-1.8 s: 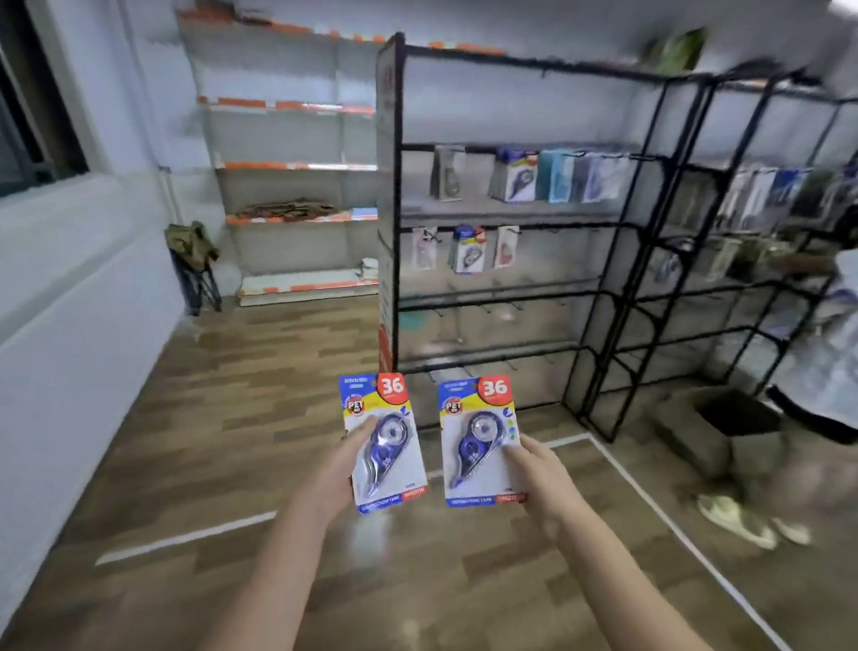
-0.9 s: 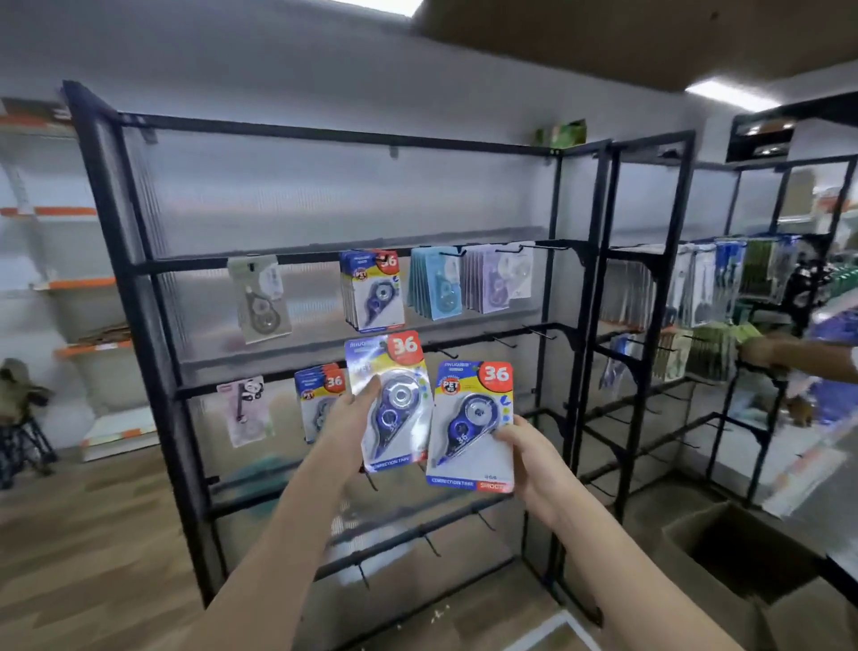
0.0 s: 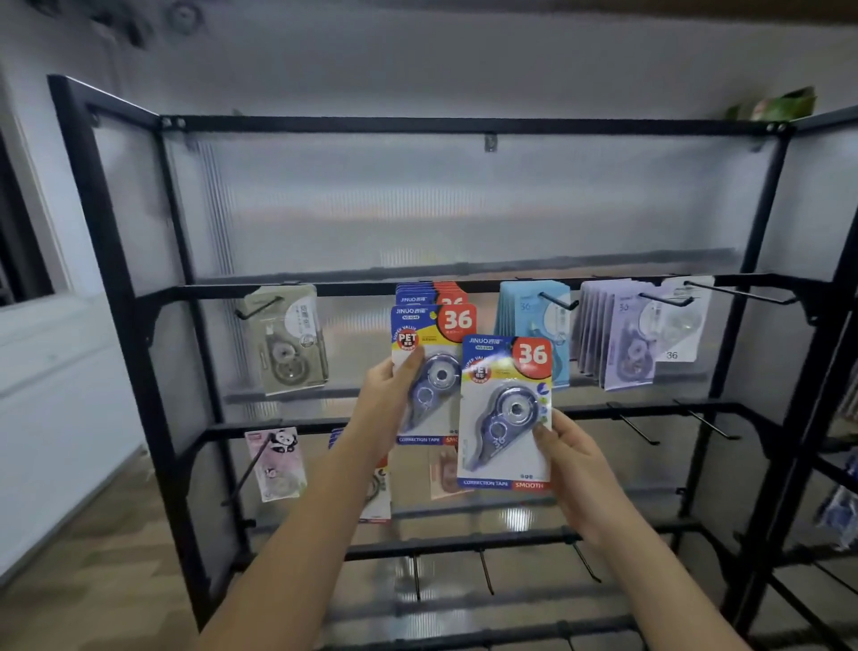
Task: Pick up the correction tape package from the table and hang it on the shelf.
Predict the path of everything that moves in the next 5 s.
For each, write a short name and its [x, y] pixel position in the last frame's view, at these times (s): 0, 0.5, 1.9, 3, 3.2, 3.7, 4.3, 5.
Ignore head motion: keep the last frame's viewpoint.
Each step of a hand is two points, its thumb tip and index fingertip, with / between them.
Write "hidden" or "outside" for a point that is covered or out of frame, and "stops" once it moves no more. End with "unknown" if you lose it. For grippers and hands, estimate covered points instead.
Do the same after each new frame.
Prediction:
blue and red correction tape pack: [505, 413] [509, 416] [436, 352] stops
left hand: [424, 346]/[432, 362] [426, 339]/[430, 354] [364, 433]/[356, 430] unknown
right hand: [528, 426]/[511, 410] [533, 429]/[515, 410] [482, 423]/[482, 420] unknown

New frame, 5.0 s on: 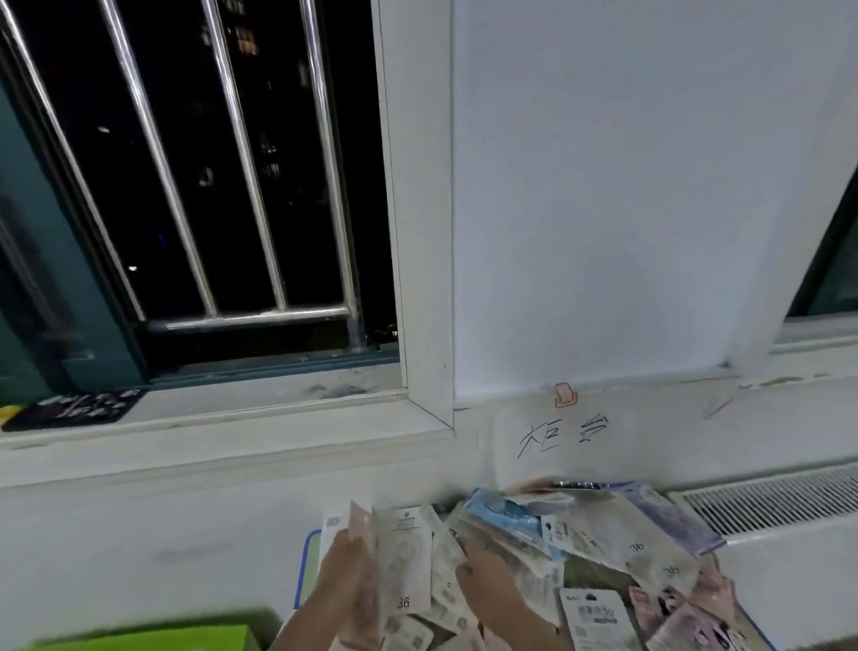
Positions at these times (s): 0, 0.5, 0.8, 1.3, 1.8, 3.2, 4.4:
pink correction tape pack: [359, 570] [536, 599] outside hidden hidden hidden hidden
white correction tape pack: [449, 570] outside hidden hidden hidden hidden hidden
left hand: [361, 521]/[375, 540] [551, 548]/[557, 557] outside unknown
right hand: [465, 563]/[448, 537] outside/[641, 629] unknown

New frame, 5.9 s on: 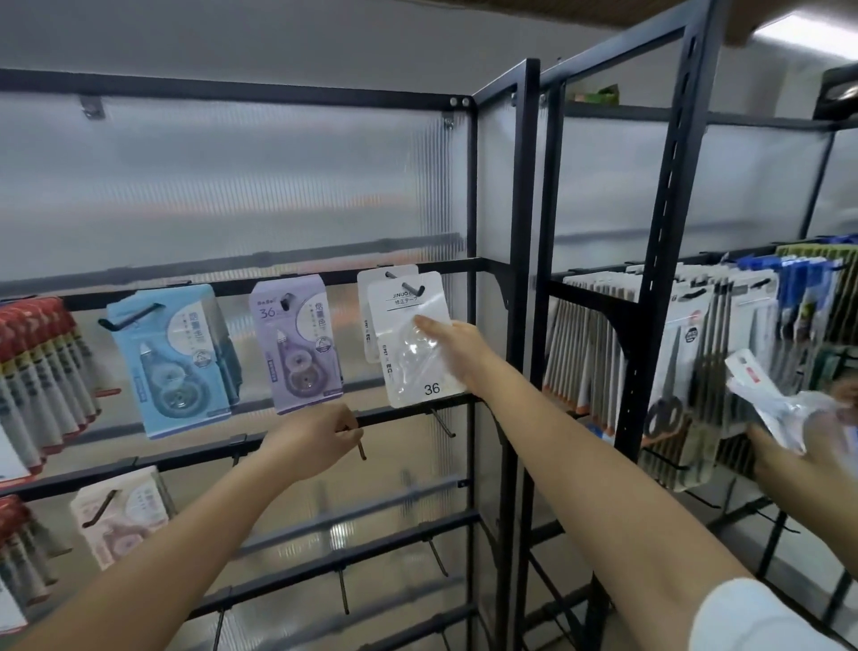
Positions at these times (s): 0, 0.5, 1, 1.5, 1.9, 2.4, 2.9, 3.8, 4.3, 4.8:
white correction tape pack: [416, 340] [404, 318] stops
left hand: [360, 423]/[357, 422] [337, 429]/[337, 416] [290, 448]/[282, 432] outside unknown
right hand: [402, 310]/[418, 329] [394, 315]/[411, 325] [396, 425]/[399, 409] outside unknown

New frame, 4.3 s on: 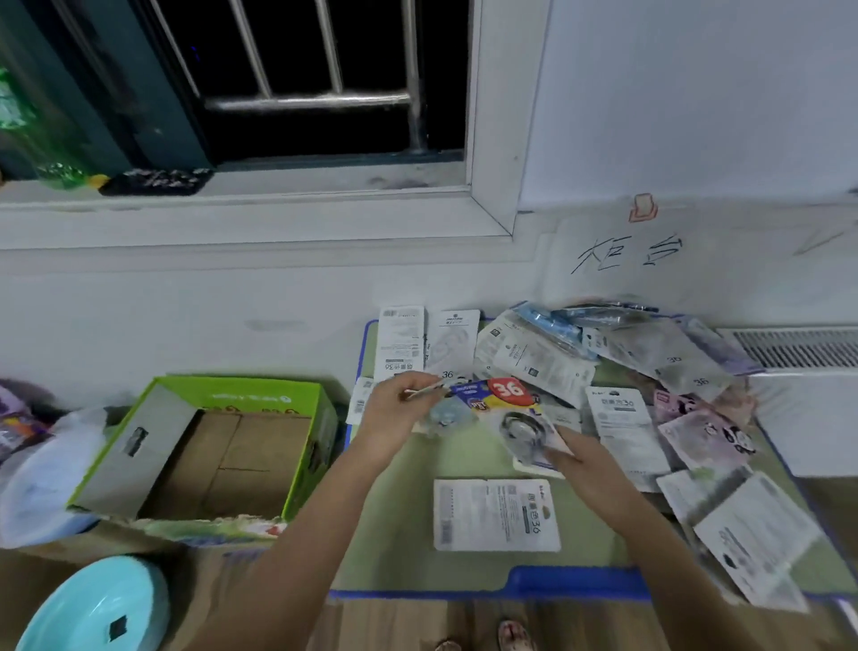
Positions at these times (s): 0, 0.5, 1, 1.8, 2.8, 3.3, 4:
green panda correction tape pack: [440, 403] [597, 437] outside hidden hidden hidden hidden
gray correction tape in blue and red pack: [516, 423] [765, 488] hidden hidden hidden hidden hidden
left hand: [444, 392]/[444, 386] [615, 371]/[606, 375] outside unknown
right hand: [543, 446]/[524, 438] [735, 536]/[724, 495] unknown

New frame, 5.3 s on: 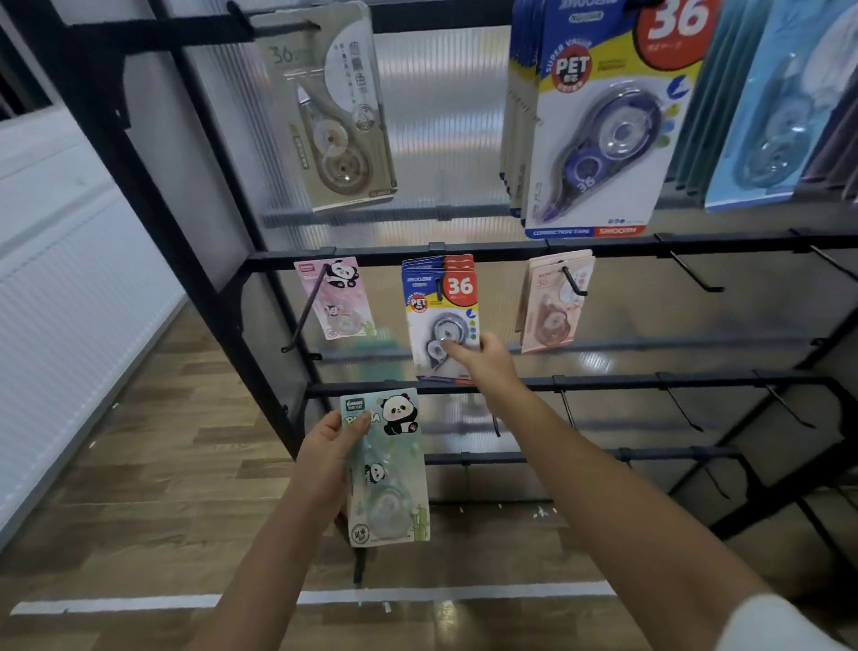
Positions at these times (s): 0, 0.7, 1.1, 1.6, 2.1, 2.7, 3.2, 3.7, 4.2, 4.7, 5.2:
green panda correction tape pack: [385, 467] [655, 377] [699, 354] [702, 347] [663, 301] [650, 286] stops
left hand: [371, 416]/[378, 412] [657, 326]/[661, 320] [706, 309]/[700, 304] [704, 305]/[703, 310] [664, 266]/[668, 278] [590, 428]/[571, 411] outside unknown
right hand: [442, 342]/[454, 341] [725, 369]/[712, 340] [733, 372]/[717, 347] [722, 380]/[701, 359] [721, 387]/[699, 367] [644, 434]/[622, 406] outside unknown

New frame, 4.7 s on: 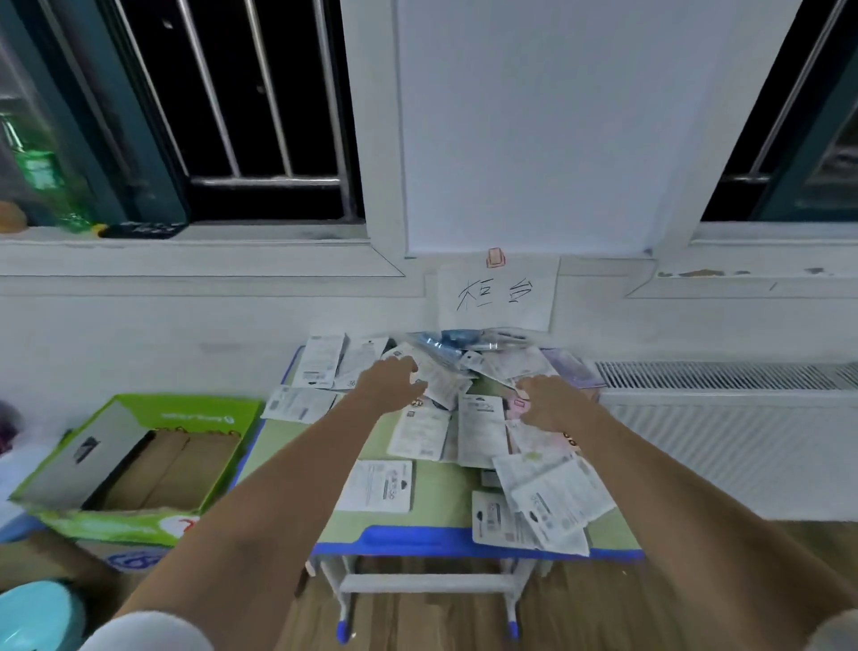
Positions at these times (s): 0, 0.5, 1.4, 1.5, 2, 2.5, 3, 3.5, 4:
light blue correction tape pack: [436, 348] [464, 332] [435, 299] [432, 306] [437, 340] [590, 435] hidden hidden hidden
white correction tape pack: [516, 369] [526, 368] [500, 347] [494, 344] [500, 364] [679, 482] hidden hidden hidden
left hand: [424, 381]/[412, 367] [452, 335]/[456, 328] [429, 288]/[433, 291] [425, 291]/[431, 297] [437, 315]/[442, 324] [599, 397]/[606, 410] unknown
right hand: [525, 411]/[522, 385] [518, 340]/[532, 352] [503, 349]/[504, 351] [506, 358]/[500, 350] [512, 384]/[519, 376] [687, 538]/[691, 525] unknown

